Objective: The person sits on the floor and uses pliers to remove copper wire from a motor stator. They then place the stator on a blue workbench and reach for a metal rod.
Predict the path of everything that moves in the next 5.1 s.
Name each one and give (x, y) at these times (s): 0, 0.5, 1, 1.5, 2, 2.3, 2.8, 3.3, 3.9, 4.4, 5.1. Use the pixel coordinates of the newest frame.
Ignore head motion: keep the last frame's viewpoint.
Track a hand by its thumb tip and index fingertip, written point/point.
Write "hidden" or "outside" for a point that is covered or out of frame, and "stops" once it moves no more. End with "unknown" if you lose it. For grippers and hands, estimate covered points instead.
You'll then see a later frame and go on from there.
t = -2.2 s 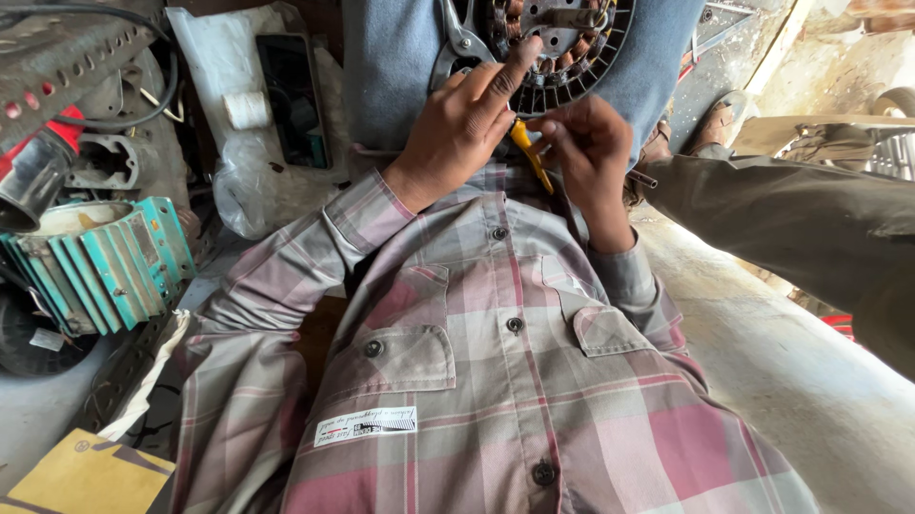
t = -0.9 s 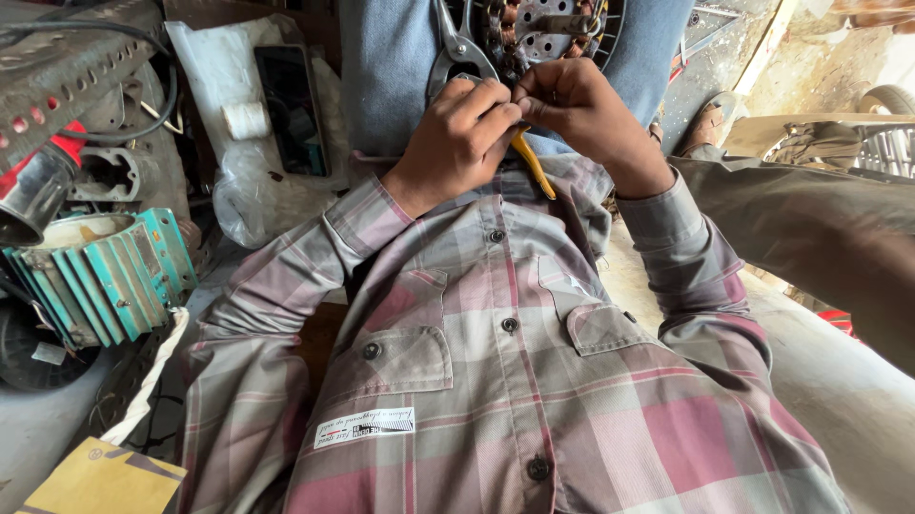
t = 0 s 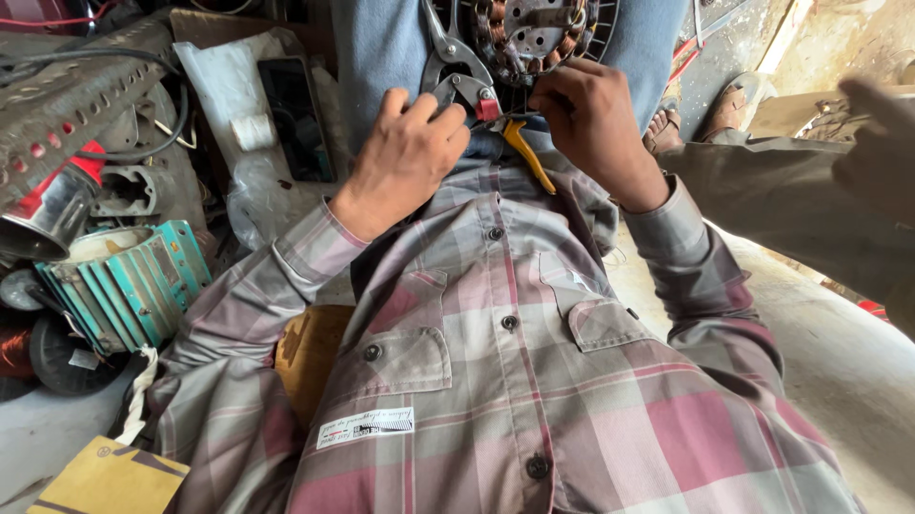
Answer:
metal snips with red and yellow handles: (469, 97) (469, 97) (465, 99) (468, 83) (525, 77) (514, 64) (526, 53) (582, 102) (565, 126) (552, 157) (581, 162)
left hand: (450, 139)/(444, 152) (454, 139)/(437, 149) (443, 133)/(418, 80) (466, 105)/(466, 64) (499, 95)/(492, 42) (496, 74)/(487, 18) (511, 13)/outside (574, 88)/(576, 75) (512, 60)/(561, 65) (517, 93)/(567, 99) (547, 162)/(538, 140)
right hand: (538, 94)/(539, 95) (534, 109)/(546, 113) (508, 143)/(517, 111) (489, 150)/(509, 103) (499, 118)/(512, 56) (480, 81)/(493, 57) (478, 128)/(468, 88) (576, 170)/(553, 138) (540, 183)/(536, 156) (557, 182)/(529, 155) (551, 152)/(552, 149)

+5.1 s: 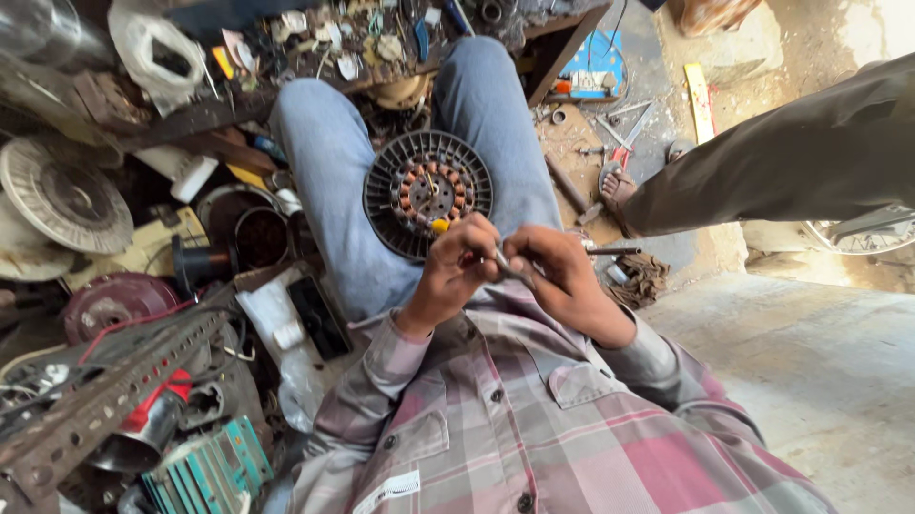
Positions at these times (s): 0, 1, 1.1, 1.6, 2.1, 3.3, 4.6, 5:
metal snips with red and yellow handles: (493, 254) (541, 238) (547, 242) (546, 265) (547, 245) (536, 245) (522, 237) (522, 233)
copper-wound motor stator with black round vented cover: (430, 193) (430, 193) (430, 193) (415, 202) (409, 197) (398, 197) (382, 192) (379, 191)
left hand: (501, 268)/(492, 256) (401, 218)/(378, 202) (434, 218)/(393, 163) (470, 193)/(462, 163) (466, 168)/(463, 156) (459, 172)/(448, 165) (428, 169)/(435, 152) (424, 166)/(434, 145)
right hand: (509, 261)/(509, 259) (603, 296)/(566, 261) (616, 289)/(576, 252) (609, 307)/(574, 284) (605, 284)/(576, 268) (530, 269)/(544, 256) (544, 264)/(543, 244) (540, 265)/(530, 253)

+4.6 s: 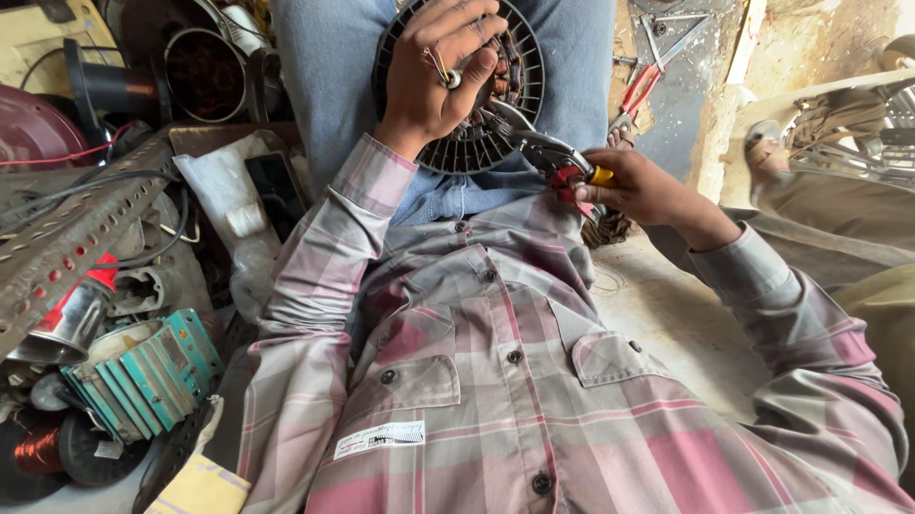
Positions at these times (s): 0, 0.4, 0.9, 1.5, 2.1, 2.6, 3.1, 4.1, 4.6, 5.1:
metal snips with red and yellow handles: (558, 158) (557, 154) (555, 146) (564, 179) (571, 165) (565, 136) (570, 142) (538, 171) (566, 171) (558, 170)
left hand: (498, 52)/(500, 24) (495, 46)/(503, 12) (500, 34)/(506, 8) (511, 68)/(500, 28) (508, 72)/(491, 28) (501, 55)/(499, 24) (504, 60)/(504, 31) (508, 85)/(501, 48) (516, 82)/(511, 56) (510, 73)/(492, 9)
right hand: (576, 198)/(577, 172) (569, 196)/(558, 178) (552, 179)/(561, 164) (570, 215)/(584, 204) (582, 202)/(589, 194) (568, 158)/(578, 153) (582, 172)/(603, 175) (534, 201)/(541, 202) (562, 204)/(573, 195) (566, 198)/(573, 197)

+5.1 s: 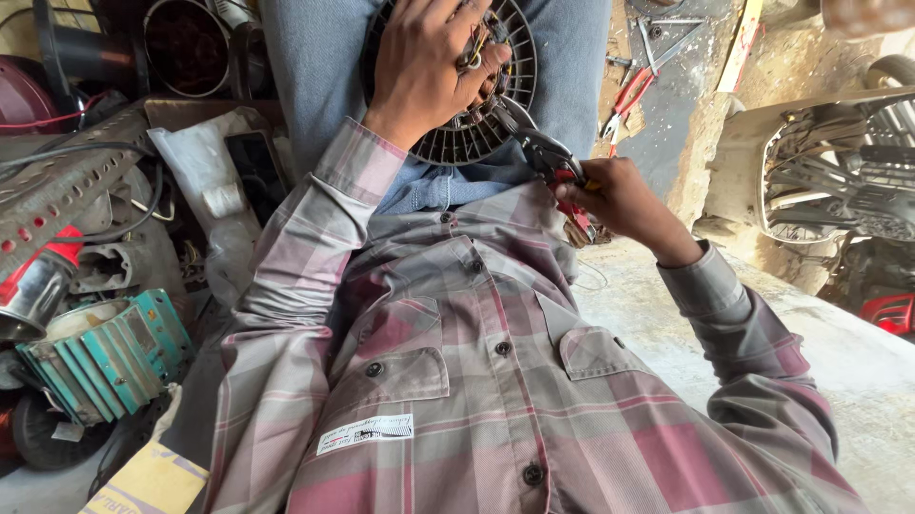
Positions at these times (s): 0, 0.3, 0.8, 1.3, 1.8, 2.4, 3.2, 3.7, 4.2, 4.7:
metal snips with red and yellow handles: (553, 161) (550, 139) (543, 161) (523, 163) (537, 159) (542, 186) (542, 157) (530, 164) (533, 167) (537, 174)
copper-wound motor stator with black round vented cover: (459, 74) (456, 73) (448, 69) (448, 74) (448, 82) (446, 88) (447, 76) stops
left hand: (509, 55)/outside (495, 30)/(494, 6) (487, 37)/(486, 13) (496, 47)/(485, 24) (508, 84)/(502, 58) (500, 77)/(484, 29) (492, 52)/(494, 23) (499, 65)/(491, 32) (502, 72)/(493, 43) (487, 63)/(477, 14)
right hand: (560, 190)/(567, 189) (556, 155)/(578, 157) (555, 204)/(551, 182) (520, 198)/(534, 190) (529, 196)/(540, 190) (549, 219)/(556, 213) (547, 196)/(559, 179) (532, 200)/(542, 191) (528, 203)/(540, 196) (542, 211)/(547, 202)

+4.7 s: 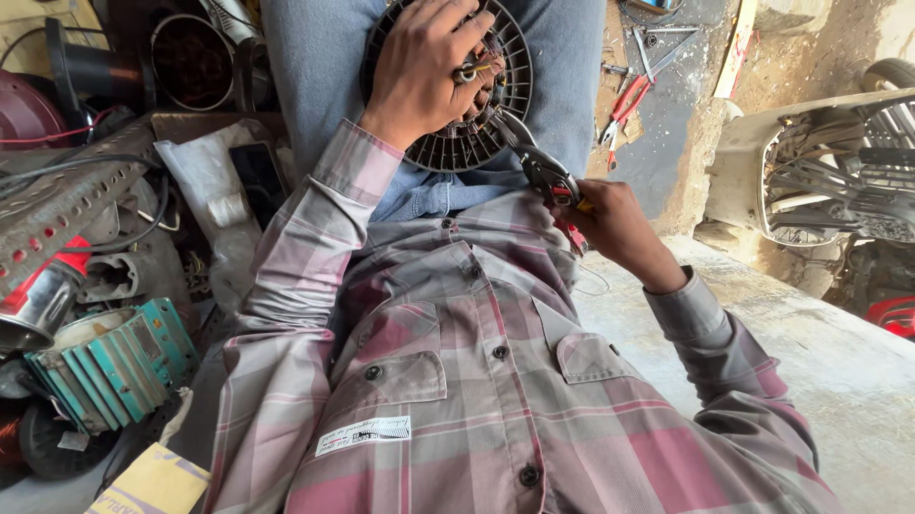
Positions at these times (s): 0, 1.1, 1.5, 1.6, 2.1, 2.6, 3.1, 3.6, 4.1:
metal snips with red and yellow handles: (549, 176) (552, 161) (527, 166) (525, 168) (540, 169) (544, 170) (545, 141) (557, 178) (530, 175)
left hand: (498, 64)/(488, 14) (506, 45)/(509, 13) (507, 62)/(504, 31) (501, 61)/(503, 30) (503, 66)/(502, 35) (496, 62)/(481, 20) (487, 30)/(482, 11) (526, 65)/(531, 38) (523, 65)/(515, 49)
right hand: (555, 213)/(560, 205) (576, 223)/(562, 204) (525, 206)/(538, 210) (521, 202)/(533, 204) (545, 210)/(554, 195) (553, 206)/(568, 201) (553, 170)/(575, 172) (570, 226)/(558, 207) (524, 201)/(543, 201)

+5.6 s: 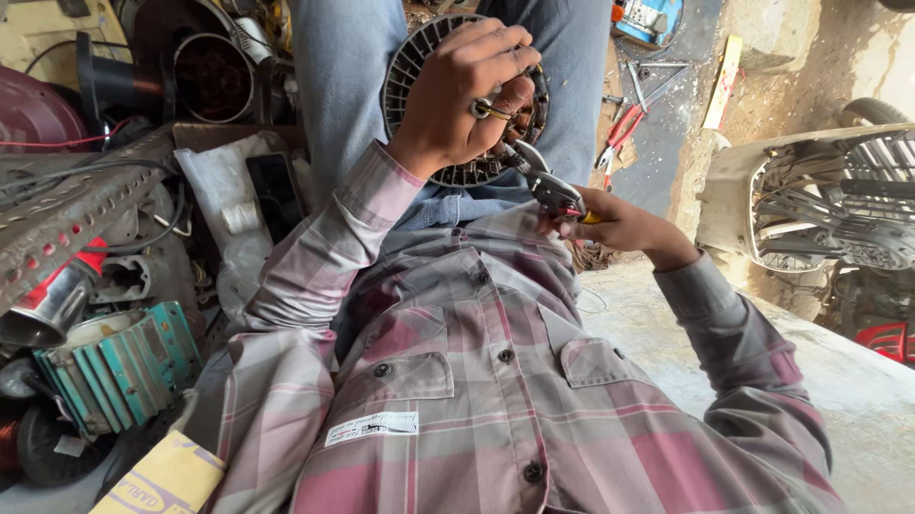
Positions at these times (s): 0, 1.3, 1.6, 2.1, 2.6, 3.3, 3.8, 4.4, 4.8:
metal snips with red and yellow handles: (556, 194) (534, 182) (543, 187) (576, 153) (547, 196) (547, 170) (563, 195) (539, 199) (558, 186)
copper-wound motor stator with black round vented cover: (475, 107) (468, 107) (464, 101) (460, 92) (466, 109) (469, 101) (470, 101) (471, 111) (460, 99)
left hand: (534, 87)/(533, 57) (517, 94)/(513, 53) (500, 68)/(510, 51) (502, 66)/(502, 50) (513, 94)/(504, 40) (522, 83)/(505, 58) (527, 68)/(523, 34) (514, 78)/(526, 78) (515, 81)/(502, 65)
right hand: (561, 236)/(545, 219) (534, 217)/(538, 203) (540, 227)/(535, 199) (565, 197)/(579, 197) (555, 231)/(564, 223) (553, 198)/(566, 199) (575, 255)/(557, 218) (531, 219)/(541, 222) (549, 221)/(564, 221)

